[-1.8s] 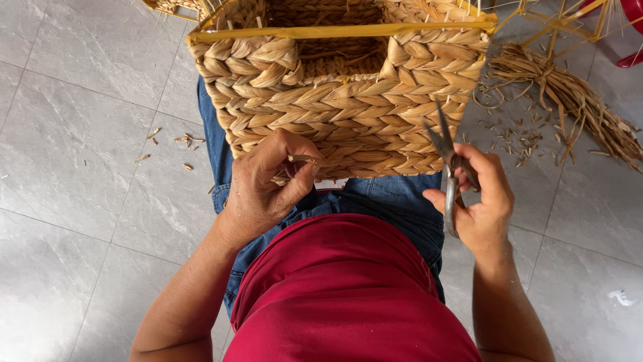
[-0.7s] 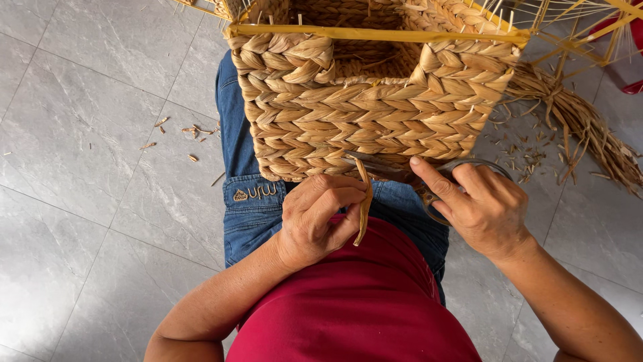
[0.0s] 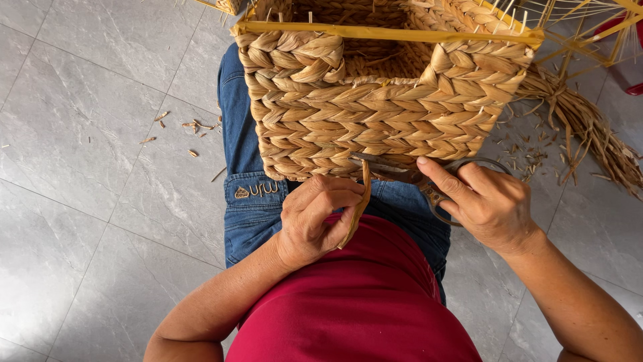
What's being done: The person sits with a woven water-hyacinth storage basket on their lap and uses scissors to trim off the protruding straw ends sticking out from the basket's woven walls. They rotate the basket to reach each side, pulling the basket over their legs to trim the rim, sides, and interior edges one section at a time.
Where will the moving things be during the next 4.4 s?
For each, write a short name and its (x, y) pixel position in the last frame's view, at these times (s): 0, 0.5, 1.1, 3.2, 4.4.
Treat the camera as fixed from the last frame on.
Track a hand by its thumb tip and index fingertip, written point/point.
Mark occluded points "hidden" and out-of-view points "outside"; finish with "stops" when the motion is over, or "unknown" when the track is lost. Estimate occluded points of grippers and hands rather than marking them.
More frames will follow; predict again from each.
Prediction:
woven water-hyacinth basket: (382, 90) (382, 90) (382, 90) (371, 81) (367, 15)
metal scissors: (427, 181) (426, 184) (452, 183) (511, 153) outside
long curved straw piece: (362, 204) (363, 211) (417, 216) stops
left hand: (358, 198)/(356, 197) (359, 213)/(356, 210) (333, 181)/(343, 161) outside/(130, 213) outside
right hand: (436, 193)/(420, 162) (439, 200)/(421, 164) (457, 203)/(459, 164) (479, 166)/(501, 142) (469, 30)/outside

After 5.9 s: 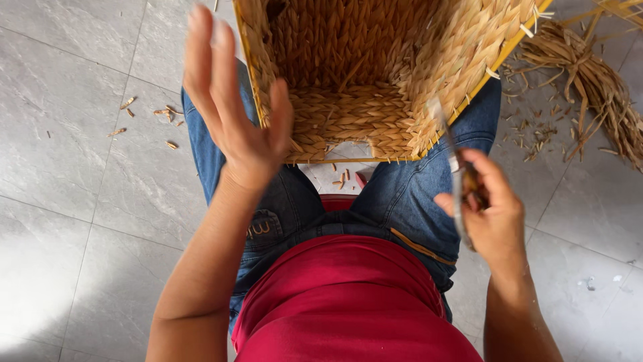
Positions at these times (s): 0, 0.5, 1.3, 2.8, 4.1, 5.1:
metal scissors: (456, 171) (406, 168) (395, 165) (359, 167) (338, 174) (322, 154)
left hand: (271, 84)/(259, 57) (358, 125)/(354, 120) (360, 91)/(357, 93) (323, 92)/(328, 82) (307, 119)/(307, 114) (308, 103)/(309, 103)
right hand: (437, 197)/(463, 154) (405, 201)/(415, 159) (394, 191)/(399, 153) (364, 192)/(362, 154) (352, 201)/(342, 161) (312, 179)/(320, 137)

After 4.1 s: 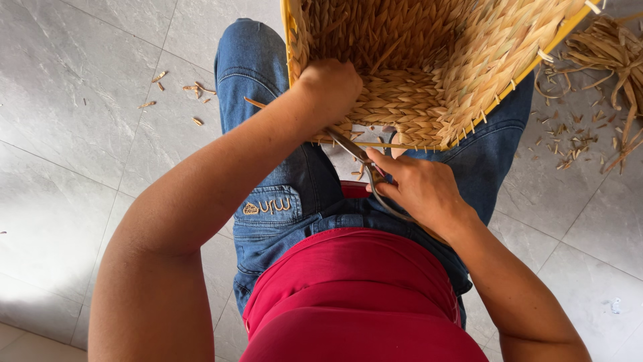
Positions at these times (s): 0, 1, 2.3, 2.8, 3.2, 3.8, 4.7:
metal scissors: (366, 161) (351, 140) (387, 136) (371, 126) (387, 110) (441, 85) (412, 125)
left hand: (338, 103)/(339, 98) (341, 87)/(342, 87) (344, 94)/(347, 89) (361, 75)/(360, 71) (380, 62)/(384, 51) (201, 54)/(198, 47) (376, 76)/(372, 62)
right hand: (377, 190)/(371, 148) (339, 164)/(351, 122) (386, 160)/(389, 119) (371, 134)/(366, 99) (383, 120)/(384, 84) (434, 107)/(437, 74) (404, 168)/(430, 117)

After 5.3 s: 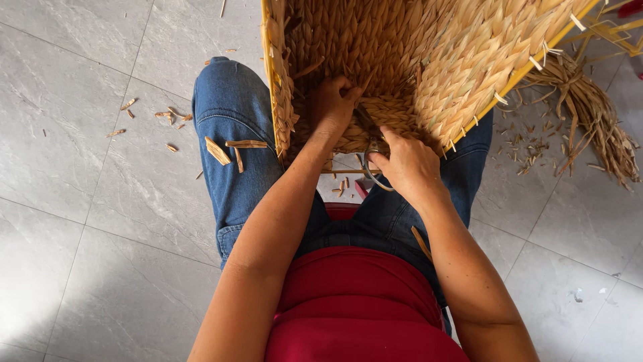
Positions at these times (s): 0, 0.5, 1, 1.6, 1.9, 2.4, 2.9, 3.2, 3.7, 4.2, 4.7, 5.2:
woven water-hyacinth basket: (402, 70) (402, 70) (402, 70) (402, 70) (402, 70) (401, 50) (426, 57) (371, 93) (350, 104) (330, 92) (324, 100) (324, 100)
metal scissors: (373, 136) (386, 147) (394, 128) (392, 123) (398, 147) (447, 161) (513, 192) (551, 191) (475, 200) (478, 197) (510, 207) (492, 201)
left hand: (362, 89)/(352, 91) (354, 81)/(350, 82) (367, 84)/(364, 85) (369, 86)/(367, 87) (348, 134)/(349, 128) (302, 93)/(248, 37) outside (329, 2)/outside (392, 66)/(423, 29) (394, 195)/(419, 154) (437, 166)/(436, 156) (455, 162)/(449, 158)
right hand: (370, 157)/(384, 125) (380, 167)/(392, 138) (404, 128)/(387, 126) (394, 127)/(385, 126) (406, 157)/(393, 144) (448, 190)/(441, 158) (500, 214)/(512, 180) (524, 202)/(549, 178) (464, 187)/(479, 164) (465, 186)/(474, 165) (488, 234)/(513, 197) (492, 240)/(504, 199)

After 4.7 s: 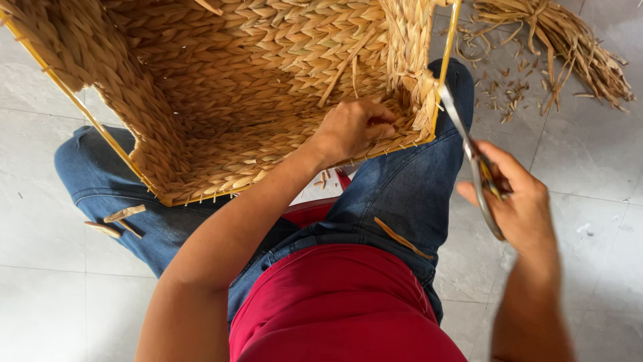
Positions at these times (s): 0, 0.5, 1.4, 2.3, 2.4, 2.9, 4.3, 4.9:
metal scissors: (472, 156) (449, 154) (457, 154) (439, 134) (447, 135) (441, 133) (422, 133) (423, 137)
left hand: (392, 130)/(390, 120) (405, 122)/(398, 119) (380, 120)/(376, 118) (369, 89)/(369, 86) (363, 83)/(364, 77) (400, 109)/(397, 104) (380, 74)/(381, 70) (385, 93)/(381, 86)
right hand: (455, 189)/(473, 145) (456, 195)/(462, 150) (459, 200)/(473, 146) (464, 151)/(455, 131) (469, 163)/(464, 126) (450, 173)/(470, 124) (429, 161)/(444, 125) (427, 178)/(436, 133)

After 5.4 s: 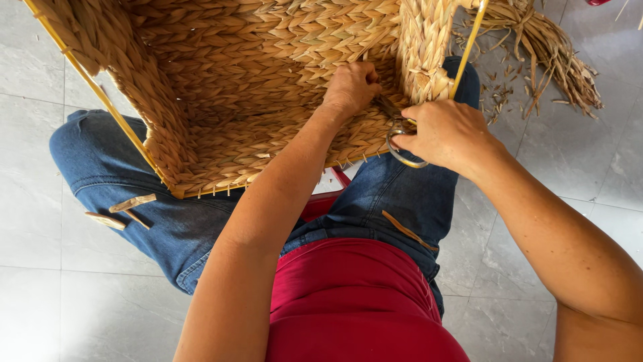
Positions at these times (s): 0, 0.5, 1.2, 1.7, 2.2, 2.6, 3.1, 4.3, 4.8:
metal scissors: (396, 121) (401, 123) (396, 122) (429, 151) (389, 151) (415, 125) (399, 124) (365, 116) (357, 115)
left hand: (382, 87)/(375, 81) (373, 74)/(364, 66) (365, 67)/(355, 66) (361, 123)/(360, 111) (354, 121)/(351, 119) (328, 80)/(331, 78) (338, 100)/(334, 92) (307, 95)/(306, 90) (323, 105)/(323, 88)
right hand: (396, 143)/(407, 114) (405, 144)/(408, 119) (393, 141)/(405, 111) (436, 191)/(438, 147) (405, 178)/(395, 145) (425, 169)/(422, 123) (405, 162)/(408, 116) (372, 153)/(373, 108) (364, 136)/(363, 111)

